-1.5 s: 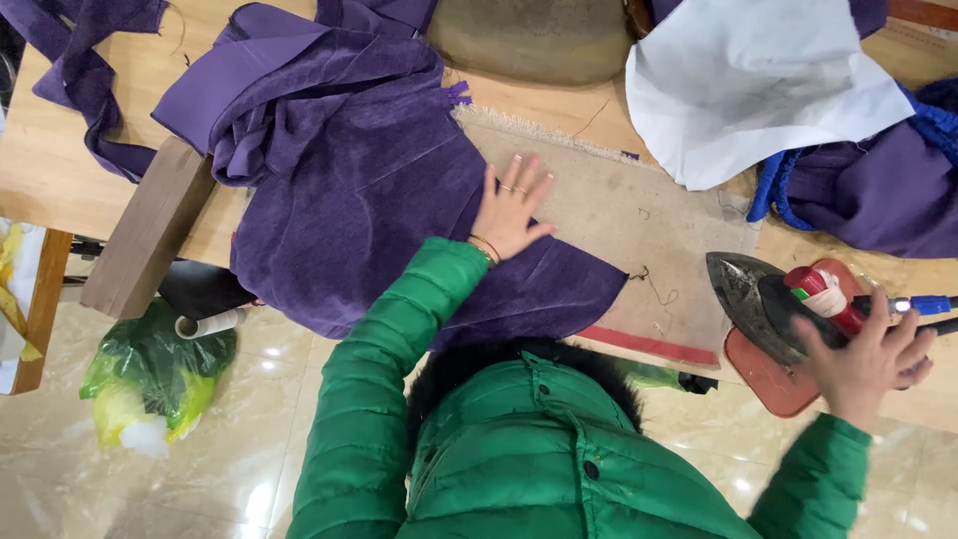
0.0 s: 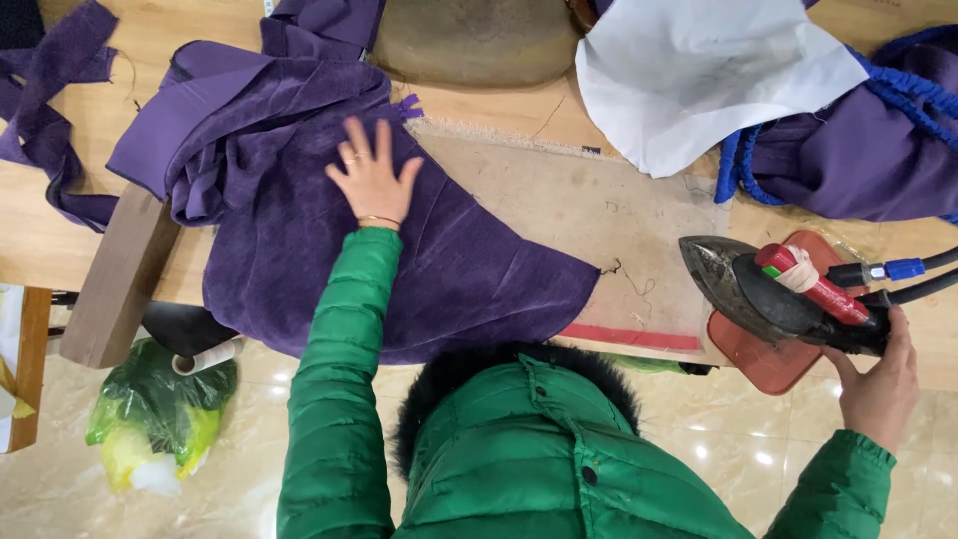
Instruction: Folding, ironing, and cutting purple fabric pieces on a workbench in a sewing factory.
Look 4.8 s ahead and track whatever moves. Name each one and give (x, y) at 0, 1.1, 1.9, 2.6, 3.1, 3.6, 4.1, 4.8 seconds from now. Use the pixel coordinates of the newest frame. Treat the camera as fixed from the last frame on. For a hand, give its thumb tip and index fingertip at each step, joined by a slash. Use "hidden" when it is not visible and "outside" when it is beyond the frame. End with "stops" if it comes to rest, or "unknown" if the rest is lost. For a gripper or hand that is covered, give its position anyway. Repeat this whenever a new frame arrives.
large tailor's scissors: hidden hidden outside outside outside outside (545, 281) (544, 273)
left hand: (420, 160)/(383, 124) (492, 202)/(479, 156) (490, 194)/(478, 150) (489, 194)/(475, 149) (489, 192)/(475, 149) (489, 196)/(477, 152) (482, 246)/(501, 222) (569, 269)/(592, 280)
right hand: (825, 347)/(897, 309) (764, 201)/(793, 135) outside outside outside outside (645, 259)/(617, 233) (570, 343)/(587, 275)

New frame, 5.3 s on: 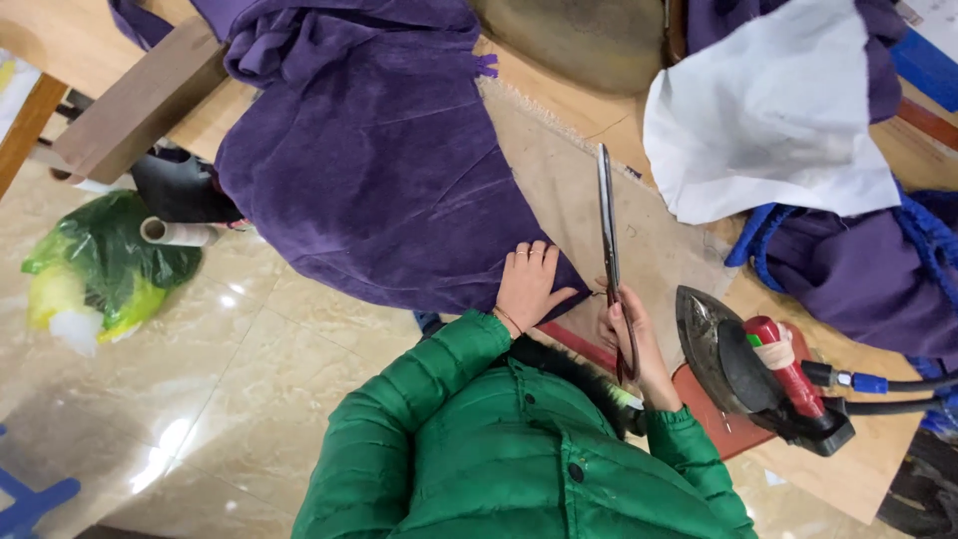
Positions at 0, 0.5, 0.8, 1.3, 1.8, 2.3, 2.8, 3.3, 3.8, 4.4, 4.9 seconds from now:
large tailor's scissors: (612, 269) (582, 260) (551, 250) (540, 244) (538, 241) (542, 242) (527, 206) (520, 199) (523, 199) (508, 172) (505, 172)
left hand: (575, 291)/(556, 250) (527, 263)/(524, 261) (525, 263)/(520, 263) (522, 267)/(518, 266) (522, 267)/(518, 266) (520, 266)/(516, 265) (515, 266)/(511, 267) stops
right hand: (613, 301)/(600, 276) (592, 272)/(573, 297) (557, 260)/(545, 294) (544, 262)/(546, 256) (543, 259)/(530, 267) (544, 261)/(536, 268) (516, 238)/(522, 229) (515, 213)/(518, 221) (526, 218)/(523, 236) (490, 183)/(506, 189) (487, 173)/(505, 189)

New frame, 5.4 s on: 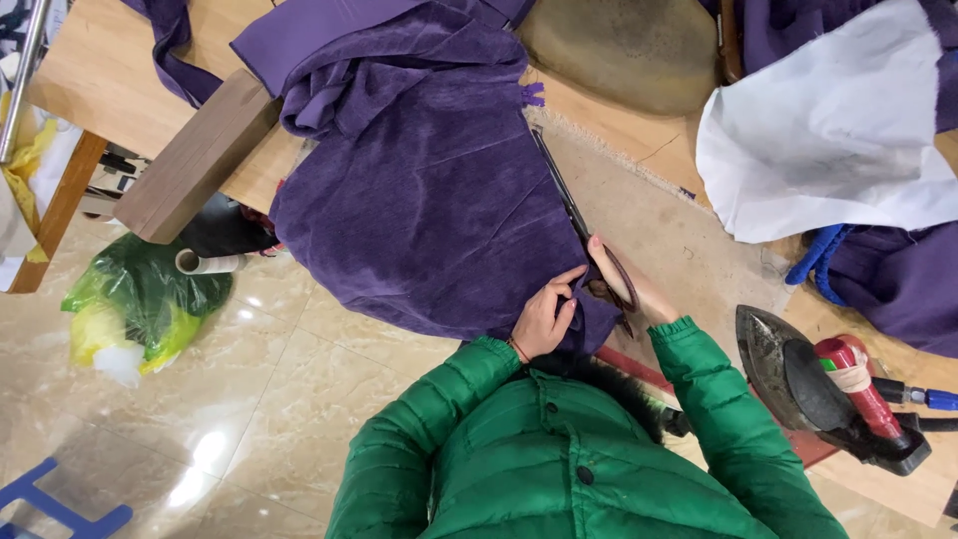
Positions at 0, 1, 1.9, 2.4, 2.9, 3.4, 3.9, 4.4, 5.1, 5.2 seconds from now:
large tailor's scissors: (578, 223) (576, 221) (643, 202) (635, 259) (641, 260) (626, 263) (617, 276) (599, 264) stops
left hand: (575, 299)/(572, 301) (576, 298)/(573, 298) (591, 303)/(586, 292) (575, 234)/(564, 191) (609, 254)/(592, 199) (610, 305)/(596, 260) (566, 282)/(563, 283) stops
right hand: (559, 236)/(571, 235) (577, 234)/(570, 240) (643, 219)/(617, 230) (645, 271)/(626, 289) (652, 274)/(628, 276) (636, 279)/(613, 283) (629, 292)/(616, 293) (605, 279)/(596, 280) stops

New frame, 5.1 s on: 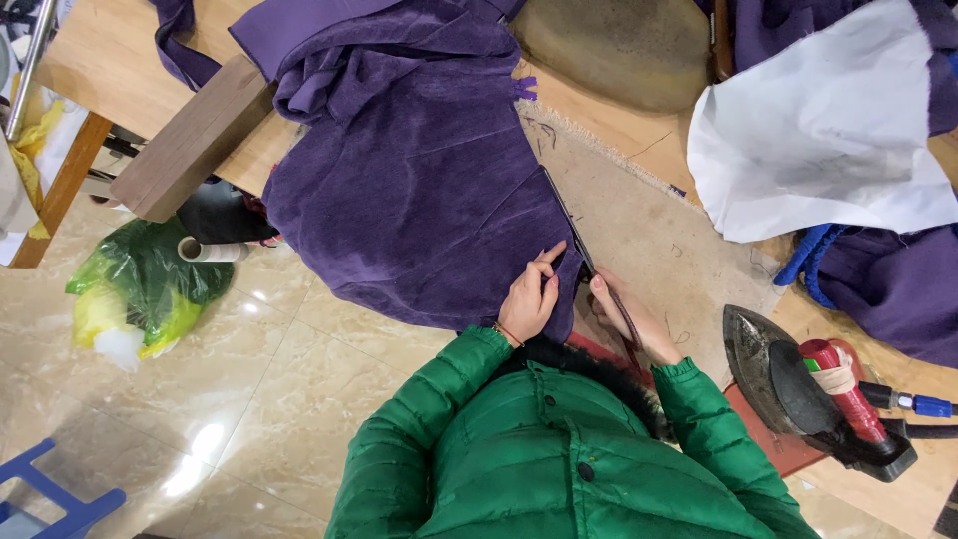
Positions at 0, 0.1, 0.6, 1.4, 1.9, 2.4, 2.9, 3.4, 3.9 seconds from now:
large tailor's scissors: (587, 259) (587, 259) (586, 258) (662, 215) (614, 279) (606, 272) stops
left hand: (556, 278)/(552, 279) (556, 278)/(552, 279) (556, 277)/(552, 279) (595, 315)/(589, 280) (580, 267)/(570, 242) (559, 257)/(556, 259) stops
right hand: (590, 273)/(584, 270) (592, 275)/(583, 271) (595, 275)/(579, 275) (630, 238)/(669, 226) (622, 283)/(619, 283) (616, 291)/(606, 284) (610, 292)/(605, 279) (604, 292)/(596, 281) (608, 283)/(601, 271)

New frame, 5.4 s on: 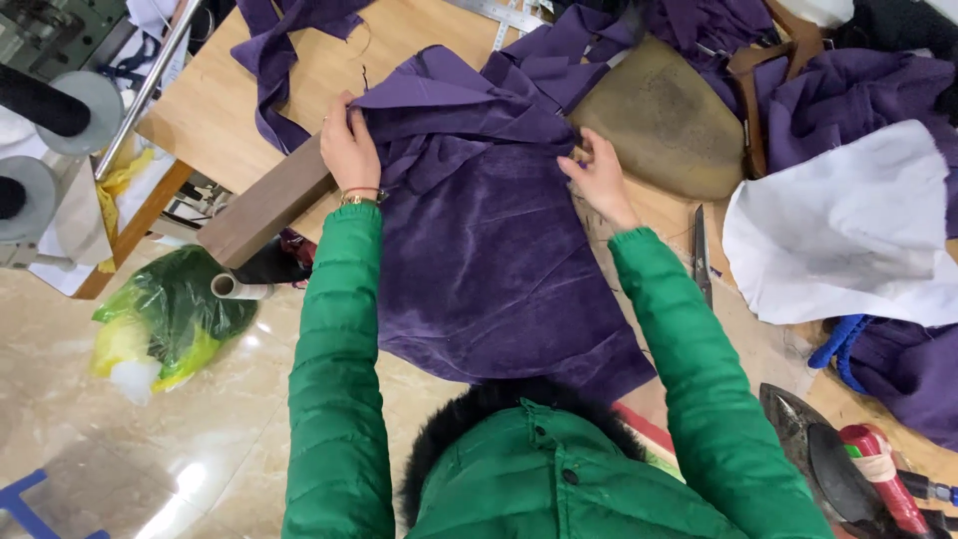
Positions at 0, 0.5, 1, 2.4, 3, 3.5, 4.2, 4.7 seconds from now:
large purple velvet garment: (479, 225) (463, 223) (433, 227) (466, 233) (464, 237) (475, 243) (467, 235) (464, 239)
left hand: (352, 109)/(356, 95) (241, 137)/(234, 113) (336, 2)/outside (537, 229)/(530, 187) (557, 253)/(540, 215) (567, 221)/(554, 212) (537, 319)/(537, 291) (501, 318)/(499, 314)
right hand: (560, 161)/(583, 127) (550, 209)/(552, 197) (553, 331)/(537, 302) (607, 306)/(613, 301) (582, 376)/(596, 351) (650, 326)/(634, 323) (602, 279)/(608, 266) (590, 283)/(601, 304)

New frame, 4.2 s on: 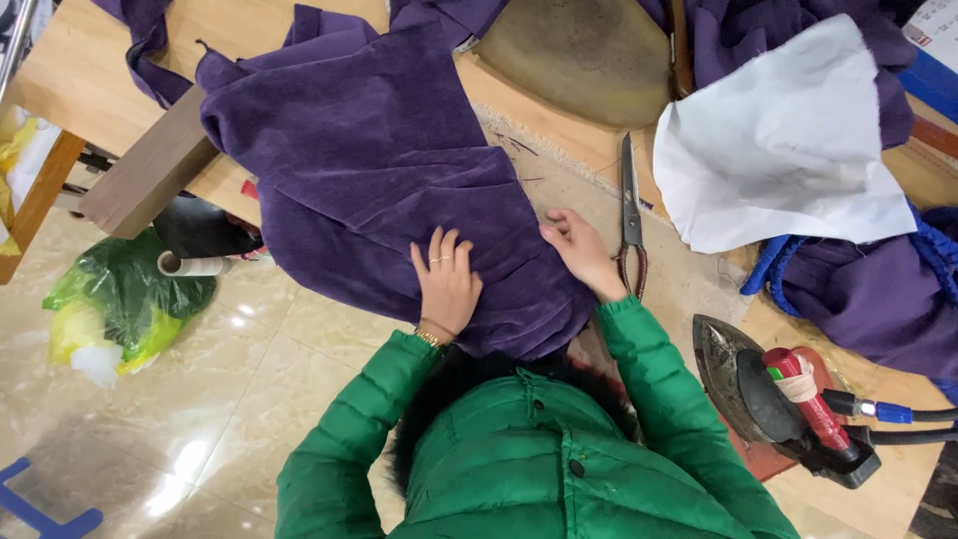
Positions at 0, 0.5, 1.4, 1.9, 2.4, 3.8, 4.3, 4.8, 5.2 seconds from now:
left hand: (475, 275)/(471, 245) (439, 277)/(437, 273) (489, 162)/(478, 123) (523, 318)/(507, 275) (536, 296)/(532, 286) (502, 284)/(493, 225) (532, 278)/(543, 233) (529, 237)/(520, 198) (523, 215)/(523, 181)
right hand: (539, 228)/(547, 214) (530, 234)/(545, 254) (514, 236)/(516, 196) (534, 224)/(541, 185) (563, 276)/(558, 253) (544, 253)/(559, 233) (553, 305)/(550, 277) (563, 304)/(559, 275) (563, 304)/(561, 274)

